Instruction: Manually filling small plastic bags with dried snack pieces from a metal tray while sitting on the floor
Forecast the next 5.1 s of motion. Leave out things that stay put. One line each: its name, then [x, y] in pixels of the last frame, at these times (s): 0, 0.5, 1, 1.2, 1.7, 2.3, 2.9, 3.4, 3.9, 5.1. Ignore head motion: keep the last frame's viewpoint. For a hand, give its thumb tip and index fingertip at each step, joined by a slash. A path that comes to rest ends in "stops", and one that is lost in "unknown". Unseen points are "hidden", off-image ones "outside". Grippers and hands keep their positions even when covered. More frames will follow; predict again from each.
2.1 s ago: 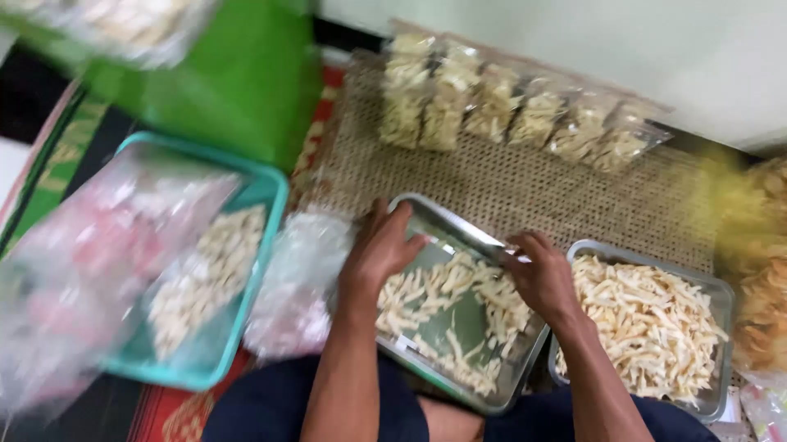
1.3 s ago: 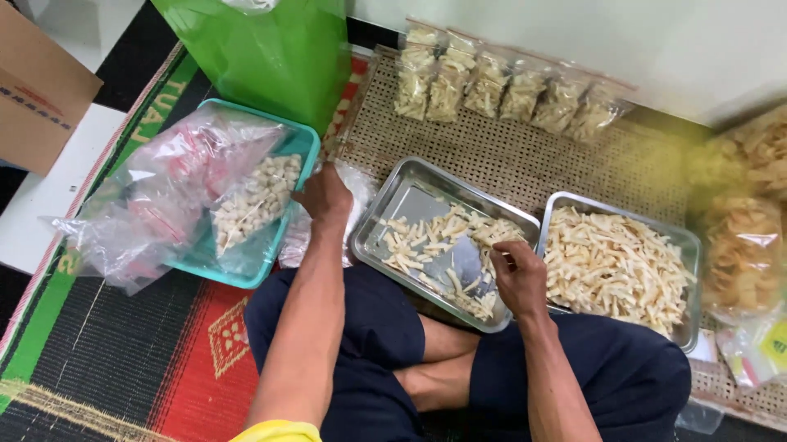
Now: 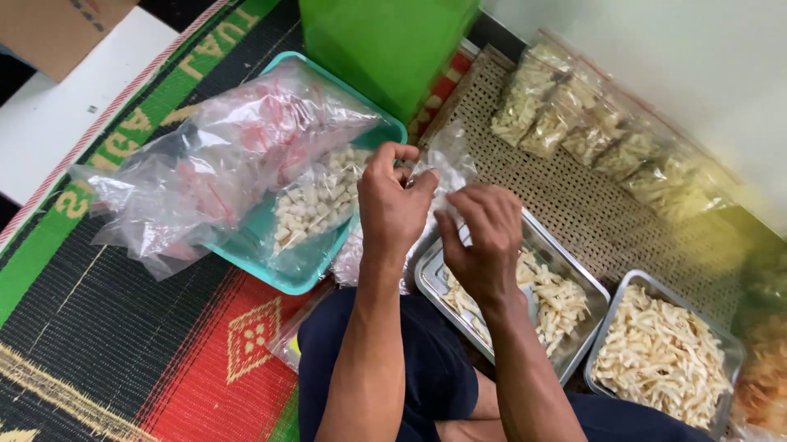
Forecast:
small clear zip bag: [430, 174] [511, 226] [541, 308] [553, 322] [555, 333] [570, 341] [565, 343] [567, 322] [552, 294] [546, 299]
left hand: [427, 175]/[415, 155] [523, 213]/[507, 194] [544, 295]/[557, 279] [563, 321]/[553, 302] [555, 319]/[563, 309] [570, 374]/[618, 319] [558, 363]/[596, 329] [571, 342]/[588, 294] [562, 318]/[564, 261] [543, 325]/[559, 272]
right hand: [438, 210]/[446, 195] [514, 239]/[510, 240] [544, 318]/[548, 320] [544, 326]/[551, 332] [569, 332]/[570, 340] [572, 342]/[577, 338] [574, 330]/[569, 349] outside [587, 318]/[605, 297] [558, 313]/[558, 305]

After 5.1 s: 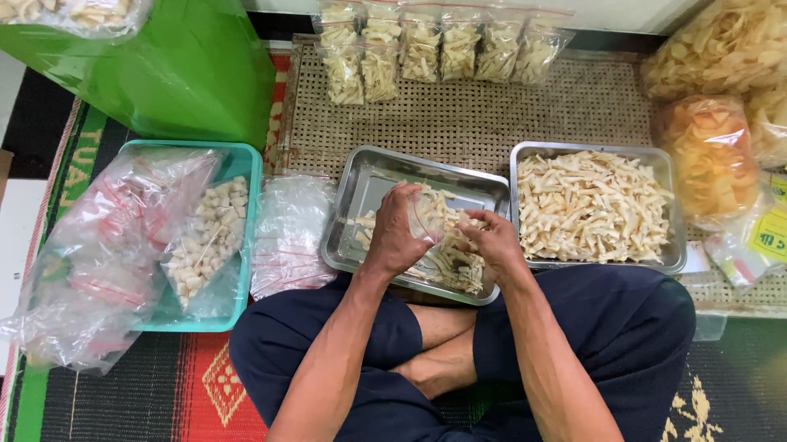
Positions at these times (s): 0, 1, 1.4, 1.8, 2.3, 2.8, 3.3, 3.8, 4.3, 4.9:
bunch of pale snack sticks: [462, 226] [435, 208] hidden hidden hidden hidden hidden hidden hidden hidden
bunch of pale snack sticks: hidden hidden hidden hidden hidden [450, 236] [463, 210] [424, 206] hidden hidden
left hand: [439, 238]/[421, 188] [451, 233]/[427, 195] [456, 234]/[428, 193] [449, 232]/[428, 195] [450, 228]/[423, 188] [439, 221]/[411, 182] [445, 230]/[423, 189] [442, 227]/[424, 198] [442, 229]/[424, 200] [442, 235]/[430, 201]
right hand: [462, 221]/[466, 213] [437, 216]/[424, 182] [429, 187]/[432, 184] [438, 219]/[438, 216] [441, 203]/[443, 206] [451, 250]/[451, 231] [464, 221]/[472, 208] [421, 204]/[430, 191] [427, 207]/[434, 191] [442, 213]/[442, 201]

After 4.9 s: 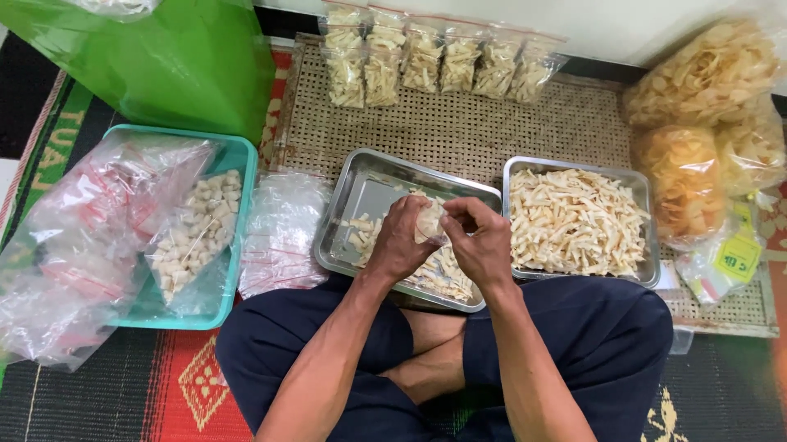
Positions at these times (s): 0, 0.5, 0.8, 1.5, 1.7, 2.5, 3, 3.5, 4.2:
small clear zip bag: [429, 222] [428, 222] [422, 216] [403, 205] [394, 205] [420, 213] [413, 214] [421, 216] [421, 214]
bunch of pale snack sticks: hidden hidden hidden hidden [432, 233] [451, 183] hidden hidden hidden
left hand: [441, 240]/[431, 205] [446, 236]/[431, 200] [448, 231]/[421, 190] [433, 210]/[390, 183] [422, 205]/[395, 192] [431, 223]/[414, 200] [435, 224]/[415, 200] [430, 226]/[417, 203] [454, 244]/[408, 175]
right hand: [443, 217]/[445, 206] [439, 226]/[445, 219] [436, 214]/[434, 213] [427, 245]/[430, 223] [433, 237]/[435, 232] [445, 194]/[450, 195] [426, 215]/[427, 212] [409, 221]/[421, 202] [432, 207]/[435, 212]

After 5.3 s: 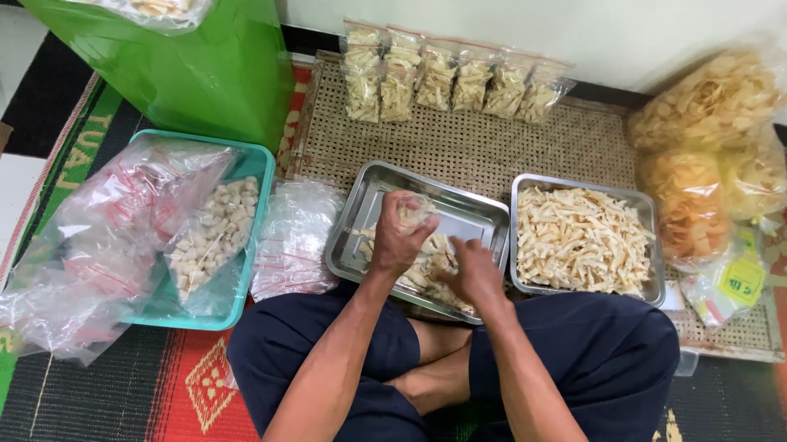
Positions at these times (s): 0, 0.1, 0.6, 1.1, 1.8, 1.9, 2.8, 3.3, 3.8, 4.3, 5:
small clear zip bag: [413, 211] [412, 209] [422, 217] [429, 228] [429, 223] [428, 223] [431, 227] [446, 219] [433, 212] [440, 214] [412, 211]
bunch of pale snack sticks: hidden hidden [453, 267] [477, 241] [437, 215] [434, 214] hidden hidden hidden hidden hidden
left hand: [439, 220]/[415, 200] [440, 217]/[414, 194] [447, 232]/[424, 198] [446, 244]/[431, 209] [443, 237]/[429, 212] [444, 237]/[430, 214] [447, 241]/[433, 207] [436, 247]/[420, 186] [420, 214]/[410, 193] [462, 248]/[422, 185] [443, 221]/[413, 197]
right hand: [436, 272]/[451, 242] [433, 287]/[441, 251] [451, 270]/[453, 264] [477, 235]/[485, 231] [435, 220]/[442, 197] [435, 220]/[441, 196] [436, 225]/[444, 211] [458, 207]/[461, 203] [476, 204]/[473, 200] [461, 202]/[457, 203] [442, 290]/[456, 266]

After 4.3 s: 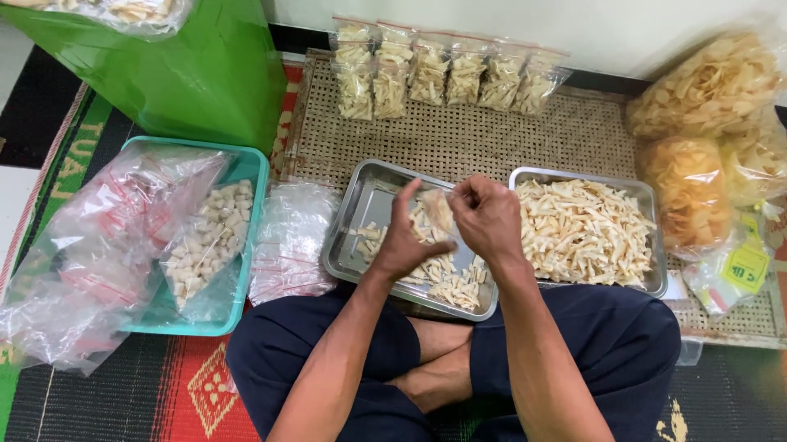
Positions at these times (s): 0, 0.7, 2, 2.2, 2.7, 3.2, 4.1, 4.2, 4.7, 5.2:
small clear zip bag: [437, 211] [408, 209] [418, 221] [419, 221] [414, 211] [417, 213] [419, 224] [426, 222] [446, 203] [425, 202]
bunch of pale snack sticks: hidden [451, 277] [422, 203] hidden hidden hidden hidden hidden hidden hidden
left hand: [459, 245]/[417, 182] [439, 219]/[409, 195] [444, 231]/[426, 208] [439, 232]/[424, 209] [437, 226]/[410, 197] [439, 228]/[413, 199] [442, 233]/[425, 210] [444, 231]/[425, 209] [426, 229]/[397, 177] [397, 199]/[401, 188]
right hand: [457, 199]/[453, 200] [442, 287]/[455, 262] [424, 207]/[432, 205] [430, 220]/[430, 215] [432, 266]/[433, 231] [436, 261]/[435, 257] [424, 227]/[419, 211] [431, 217]/[432, 206] [461, 193]/[457, 189] [467, 188]/[464, 189]

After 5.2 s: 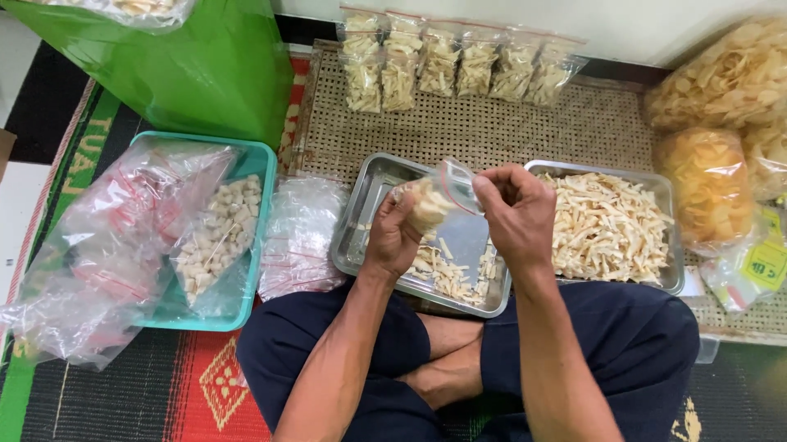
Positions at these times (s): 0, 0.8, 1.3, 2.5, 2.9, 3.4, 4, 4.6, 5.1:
small clear zip bag: [437, 196] [414, 194] [421, 196] [416, 200] [415, 196] [416, 214] [404, 212] [405, 214] [413, 218]
bunch of pale snack sticks: hidden [444, 264] [497, 181] hidden hidden hidden hidden hidden hidden
bunch of pale snack sticks: hidden hidden hidden hidden hidden hidden hidden [442, 244] [451, 205]
left hand: [408, 193]/[412, 182] [389, 188]/[393, 180] [395, 189]/[396, 185] [394, 182]/[406, 178] [385, 179]/[400, 185] [399, 180]/[416, 196] [382, 182]/[391, 193] [385, 183]/[387, 194] [397, 186]/[393, 200]
right hand: [480, 183]/[477, 184] [443, 265]/[446, 258] [483, 192]/[490, 188] [434, 187]/[436, 185] [432, 195]/[436, 196] [426, 206]/[432, 222] [412, 261]/[421, 241] [437, 252]/[442, 246] [457, 193]/[461, 195]

